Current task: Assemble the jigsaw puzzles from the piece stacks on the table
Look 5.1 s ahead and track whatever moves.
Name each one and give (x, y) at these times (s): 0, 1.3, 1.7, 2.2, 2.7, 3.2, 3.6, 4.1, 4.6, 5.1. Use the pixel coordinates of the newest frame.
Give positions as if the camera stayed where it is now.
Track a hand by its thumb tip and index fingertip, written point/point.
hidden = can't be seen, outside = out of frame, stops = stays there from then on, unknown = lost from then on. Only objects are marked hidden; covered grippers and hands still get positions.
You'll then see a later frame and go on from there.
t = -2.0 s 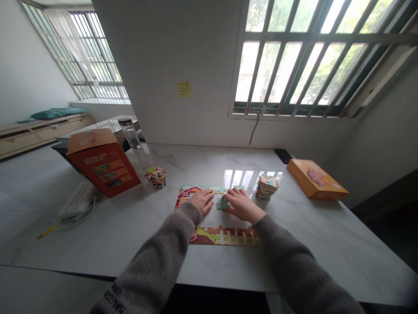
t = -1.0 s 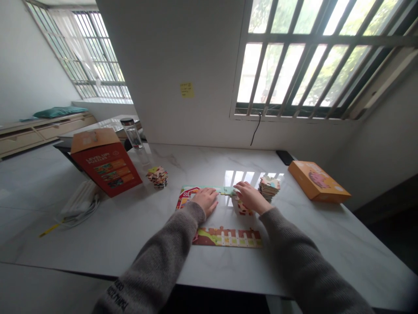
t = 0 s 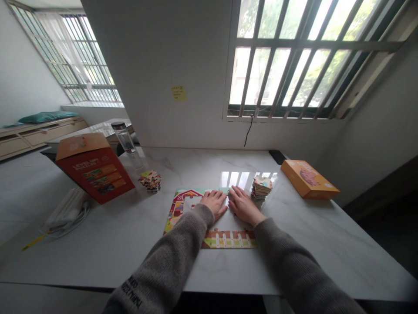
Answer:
peach and red puzzle edge piece: hidden hidden hidden hidden hidden hidden (198, 211) (199, 211) (237, 219) (244, 223)
left hand: (228, 207)/(228, 196) (226, 206)/(226, 194) (228, 205)/(228, 195) (230, 205)/(231, 194) (230, 204)/(232, 194) (227, 203)/(227, 194) (193, 202)/(196, 197) (195, 216)/(197, 209) (238, 227)/(240, 220) (241, 229)/(243, 223)
right hand: (231, 201)/(228, 191) (228, 202)/(226, 191) (231, 204)/(231, 193) (233, 205)/(232, 193) (232, 207)/(230, 195) (240, 203)/(234, 193) (239, 204)/(234, 196) (238, 204)/(234, 195) (255, 216)/(246, 211) (252, 231)/(246, 227)

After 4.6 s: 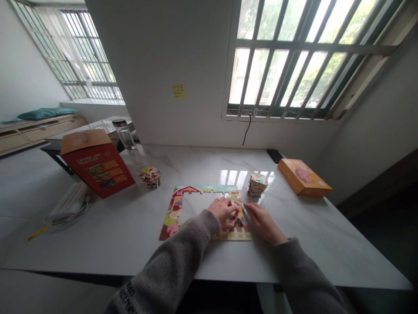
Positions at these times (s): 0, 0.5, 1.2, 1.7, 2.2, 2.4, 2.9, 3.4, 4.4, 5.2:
left hand: (234, 221)/(236, 214) (237, 223)/(239, 218) (240, 224)/(242, 222) (237, 223)/(242, 220) (240, 224)/(243, 222) (234, 223)/(238, 216) (169, 240)/(172, 213) (167, 225)/(170, 212) (155, 180)/(153, 165) (151, 174)/(154, 163)
right hand: (250, 210)/(242, 206) (247, 224)/(242, 221) (245, 238)/(241, 225) (246, 237)/(241, 225) (246, 237)/(241, 228) (247, 237)/(241, 225) (244, 239)/(238, 220) stops

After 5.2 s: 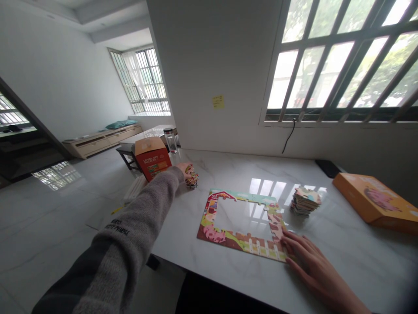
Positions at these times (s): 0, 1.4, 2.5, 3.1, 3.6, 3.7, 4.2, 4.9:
small bunch of puzzle pieces: (190, 171) hidden (238, 211) (243, 208) (251, 207) (253, 207) (249, 212) (246, 209)
right hand: (288, 259)/(280, 239) (259, 229)/(260, 224) (250, 212)/(248, 212) (246, 216)/(243, 203) unknown

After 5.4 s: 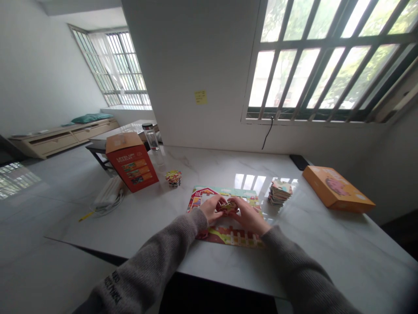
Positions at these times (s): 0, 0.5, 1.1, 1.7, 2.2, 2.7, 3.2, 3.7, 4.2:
yellow patterned puzzle pieces: (174, 174) (174, 175) (192, 180) (229, 199) hidden hidden hidden hidden hidden
red patterned puzzle pieces: hidden hidden hidden (173, 176) (173, 176) (175, 175) (221, 201) hidden hidden
left hand: (223, 213)/(226, 204) (177, 178)/(175, 174) (192, 187)/(193, 176) (226, 213)/(232, 192) (174, 177)/(170, 175) (177, 178)/(175, 174) (223, 209)/(223, 199) (225, 212)/(226, 198) (225, 208)/(225, 193)
right hand: (231, 212)/(228, 202) (231, 212)/(228, 204) (230, 210)/(228, 203) (234, 200)/(232, 190) (235, 208)/(228, 197) (233, 207)/(229, 196) (235, 200)/(232, 195) (231, 209)/(225, 197) (231, 206)/(229, 196)

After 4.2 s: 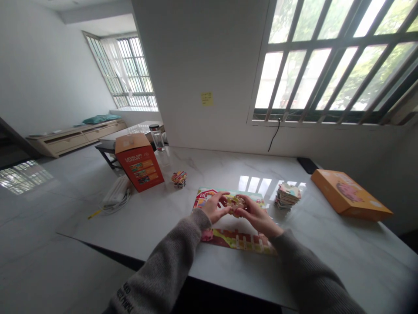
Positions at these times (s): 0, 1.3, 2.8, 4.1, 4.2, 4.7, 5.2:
small bunch of puzzle pieces: (234, 204) (175, 200) stops
pink pig puzzle piece: hidden (176, 197) (217, 220) (242, 214) stops
left hand: (231, 210)/(231, 196) (175, 195)/(177, 191) (213, 223)/(214, 219) (170, 202)/(169, 197) (171, 204)/(171, 198) (171, 204)/(171, 201) (178, 204)/(176, 202)
right hand: (237, 209)/(235, 198) (238, 205)/(236, 196) (221, 225)/(218, 219) (246, 217)/(244, 213) (246, 217)/(244, 210) (248, 216)/(244, 207) (245, 214)/(241, 207)

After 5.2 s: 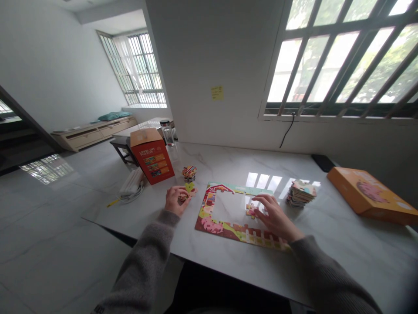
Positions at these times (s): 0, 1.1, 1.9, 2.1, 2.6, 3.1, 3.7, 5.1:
lime green puzzle piece: (190, 188) (228, 210) (231, 213) (233, 213) (233, 213) (232, 213) (232, 212) (232, 209)
left hand: (189, 197)/(187, 195) (226, 218)/(224, 210) (215, 209)/(218, 210) (215, 209)/(219, 210) (218, 212)/(222, 212) (228, 219)/(233, 210) (228, 216)/(231, 209) (185, 197)/(184, 195)
right hand: (256, 209)/(252, 202) (233, 209)/(230, 206) (237, 218)/(236, 214) (254, 205)/(251, 204) (259, 212)/(256, 208) (264, 211)/(257, 210) (269, 208)/(260, 205) (258, 211)/(253, 207)

